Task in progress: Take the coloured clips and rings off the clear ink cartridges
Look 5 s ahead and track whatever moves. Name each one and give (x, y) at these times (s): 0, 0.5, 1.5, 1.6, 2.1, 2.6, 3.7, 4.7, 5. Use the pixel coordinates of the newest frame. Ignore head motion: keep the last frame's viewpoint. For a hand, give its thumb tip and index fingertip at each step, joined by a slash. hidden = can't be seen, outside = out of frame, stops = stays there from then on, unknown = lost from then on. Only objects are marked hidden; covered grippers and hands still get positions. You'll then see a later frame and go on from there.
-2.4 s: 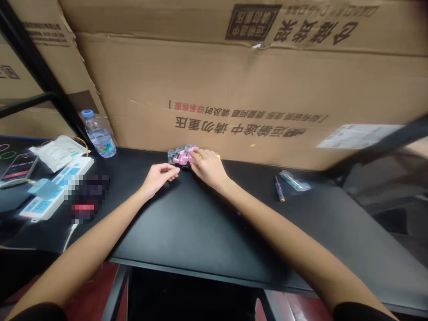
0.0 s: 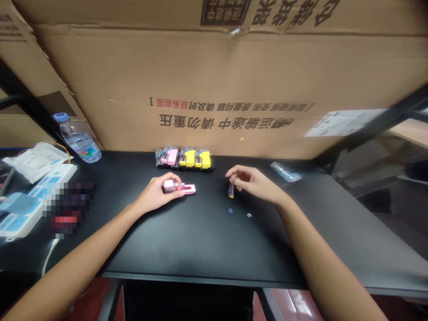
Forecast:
clear ink cartridge with pink cap: (173, 186) (174, 189) (177, 192) (176, 192) (178, 192) (177, 192) (176, 194) (162, 175) (162, 175)
pink cartridge clip: (189, 189) (190, 192) (194, 197) (194, 197) (195, 200) (195, 200) (192, 198) (182, 176) (182, 176)
purple screwdriver with gold end: (231, 188) (207, 189) (210, 179) (211, 173) (212, 175) (214, 176) (214, 185) (208, 189) (210, 185)
left hand: (184, 193)/(180, 185) (185, 195)/(184, 188) (189, 204)/(188, 191) (189, 204)/(188, 193) (189, 206)/(190, 191) (190, 205)/(190, 188) (190, 204)/(191, 193) (181, 180)/(175, 175) (180, 179)/(174, 175)
right hand: (230, 181)/(228, 179) (211, 193)/(198, 191) (215, 183)/(208, 179) (213, 180)/(208, 178) (203, 180)/(208, 178) (206, 178)/(208, 178) (199, 189)/(197, 197) (195, 194)/(198, 201) (199, 188)/(200, 193)

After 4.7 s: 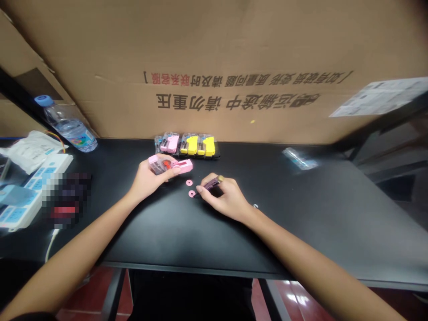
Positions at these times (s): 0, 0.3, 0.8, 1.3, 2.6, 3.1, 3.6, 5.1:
clear ink cartridge with pink cap: (160, 165) (160, 165) (163, 165) (178, 184) (186, 182) (168, 163) (145, 162) (132, 152)
pink cartridge clip: (183, 166) (182, 166) (186, 167) (197, 190) (197, 191) (215, 174) (232, 147) (232, 147)
purple screwdriver with gold end: (211, 184) (214, 177) (215, 174) (222, 176) (210, 188) (231, 172) (261, 152) hidden
small pink ring: (192, 193) (196, 184) (199, 180) stops
left hand: (181, 170)/(175, 165) (181, 169)/(174, 165) (181, 173)/(175, 166) (190, 196)/(189, 185) (189, 191)/(190, 182) (173, 170)/(168, 154) (148, 160)/(144, 149) (139, 154)/(134, 160)
right hand: (197, 185)/(200, 192) (201, 178)/(203, 184) (203, 174)/(202, 176) (206, 175)/(204, 181) (201, 187)/(199, 191) (222, 170)/(218, 172) (250, 149)/(254, 161) (174, 150)/(174, 145)

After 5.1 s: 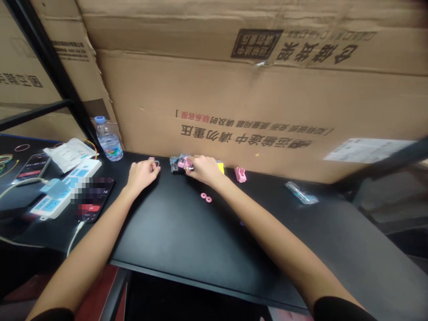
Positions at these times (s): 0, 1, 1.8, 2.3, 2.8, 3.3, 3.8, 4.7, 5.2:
clear ink cartridge with pink cap: (182, 161) (217, 177) (200, 195) (194, 197) (194, 201) (197, 199) (197, 199) (194, 196) (195, 197)
pink cartridge clip: (189, 164) (228, 183) (210, 198) (207, 204) (208, 207) (209, 209) (209, 209) (207, 205) (206, 205)
purple screwdriver with gold end: hidden (239, 200) (226, 214) (226, 211) (244, 201) (234, 206) (237, 211) stops
left hand: (158, 168)/(153, 172) (177, 180)/(179, 173) (203, 202)/(205, 195) (195, 209)/(195, 201) (199, 216)/(202, 204) (200, 216)/(202, 204) (201, 216)/(203, 205) (199, 210)/(201, 200) (198, 212)/(201, 200)
right hand: (189, 169)/(189, 164) (232, 189)/(227, 178) (211, 204)/(207, 196) (219, 206)/(205, 198) (230, 194)/(216, 193) (215, 200)/(212, 206) (218, 207)/(214, 212) (217, 207)/(212, 215) (219, 208)/(212, 215)

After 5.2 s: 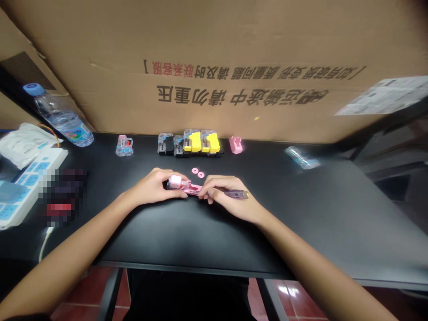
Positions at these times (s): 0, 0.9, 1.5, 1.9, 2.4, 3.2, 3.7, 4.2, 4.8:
clear ink cartridge with pink cap: (179, 182) (175, 178) (154, 156) (173, 158) (187, 167) (155, 142) (146, 151) (142, 141) (142, 141)
pink cartridge clip: (194, 190) (191, 184) (177, 155) (190, 165) (195, 185) (234, 156) (245, 147) stops
purple screwdriver with gold end: (229, 193) (230, 182) (211, 201) (240, 183) (219, 195) (258, 165) (266, 151) hidden hidden
small pink ring: hidden (186, 195) (183, 197) (195, 180) stops
left hand: (187, 196)/(189, 182) (185, 192)/(186, 170) (173, 159)/(167, 154) (182, 169)/(178, 157) (186, 179)/(186, 169) (156, 151)/(152, 132) (148, 153)/(147, 146) (151, 160)/(150, 148) (150, 158)/(145, 139)
right hand: (209, 190)/(201, 200) (211, 173)/(202, 184) (192, 195)/(189, 207) (220, 166)/(205, 165) (199, 186)/(194, 184) (241, 154)/(238, 160) (257, 145)/(253, 142) (215, 155)/(212, 143) (213, 150)/(210, 141)

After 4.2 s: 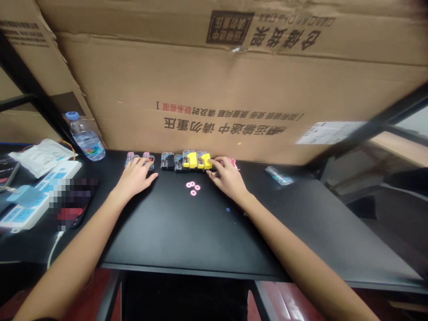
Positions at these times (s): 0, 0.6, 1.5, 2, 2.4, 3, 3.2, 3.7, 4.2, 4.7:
clear ink cartridge with yellow cap: (201, 160) (200, 159) (183, 175) (181, 180) (181, 186) stops
yellow cartridge clip: (207, 161) (205, 160) (197, 180) (192, 190) (195, 194) (196, 197) (196, 197) (195, 196) (195, 197) (192, 194)
purple screwdriver with gold end: hidden hidden (216, 195) (211, 197) (224, 179) (214, 183) (218, 184) (217, 184) (217, 182) (216, 189)
left hand: (156, 173)/(155, 163) (155, 172)/(151, 156) (185, 182)/(186, 177) (184, 190)/(181, 183) (189, 202)/(185, 190) (190, 206)/(191, 194) (190, 206)/(191, 194) (191, 204)/(193, 191) (190, 206)/(193, 191) (189, 202)/(191, 190)
right hand: (209, 171)/(206, 161) (208, 167)/(205, 160) (201, 189)/(198, 184) (202, 194)/(195, 188) (217, 176)/(208, 173) (202, 182)/(204, 185) (203, 181)/(203, 188) (202, 180)/(202, 199) (203, 177)/(200, 193) (199, 186)/(200, 202)

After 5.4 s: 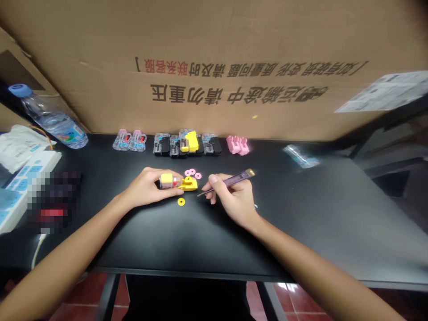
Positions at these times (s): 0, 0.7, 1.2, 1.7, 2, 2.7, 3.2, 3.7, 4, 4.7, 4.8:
clear ink cartridge with yellow cap: (169, 181) (170, 162) (184, 174) (183, 181) (145, 146) (128, 160) (124, 158) (120, 161) (116, 162) stops
yellow cartridge clip: (189, 185) (186, 169) (192, 187) (196, 200) (233, 155) (252, 147) stops
clear ink cartridge with yellow cap: (184, 140) (184, 140) (184, 140) (184, 140) (184, 140) (184, 140) (184, 140) (184, 141) (185, 135) (171, 195) (172, 195)
yellow cartridge clip: (192, 142) (192, 142) (192, 142) (192, 142) (192, 142) (192, 142) (192, 142) (191, 141) (195, 138) (187, 199) (186, 198)
purple screwdriver with gold end: (231, 181) (234, 186) (208, 195) (214, 198) (253, 158) (265, 147) hidden hidden hidden (208, 210) (206, 209)
left hand: (182, 190)/(182, 178) (178, 174)/(174, 161) (185, 185)/(186, 176) (184, 189)/(187, 180) (150, 153)/(145, 136) (129, 160)/(120, 159) (129, 162)/(129, 162) (133, 154)/(132, 156) (156, 167)/(155, 173) (172, 172)/(171, 174) (175, 176)/(172, 176)
right hand: (205, 175)/(201, 191) (211, 174)/(198, 174) (195, 191)/(186, 189) (199, 188)/(203, 201) (243, 154)/(241, 161) (256, 144)/(256, 157) (209, 153)/(205, 143) (195, 150)/(192, 141) (201, 145)/(197, 135) (195, 202)/(191, 197) (195, 202)/(193, 199)

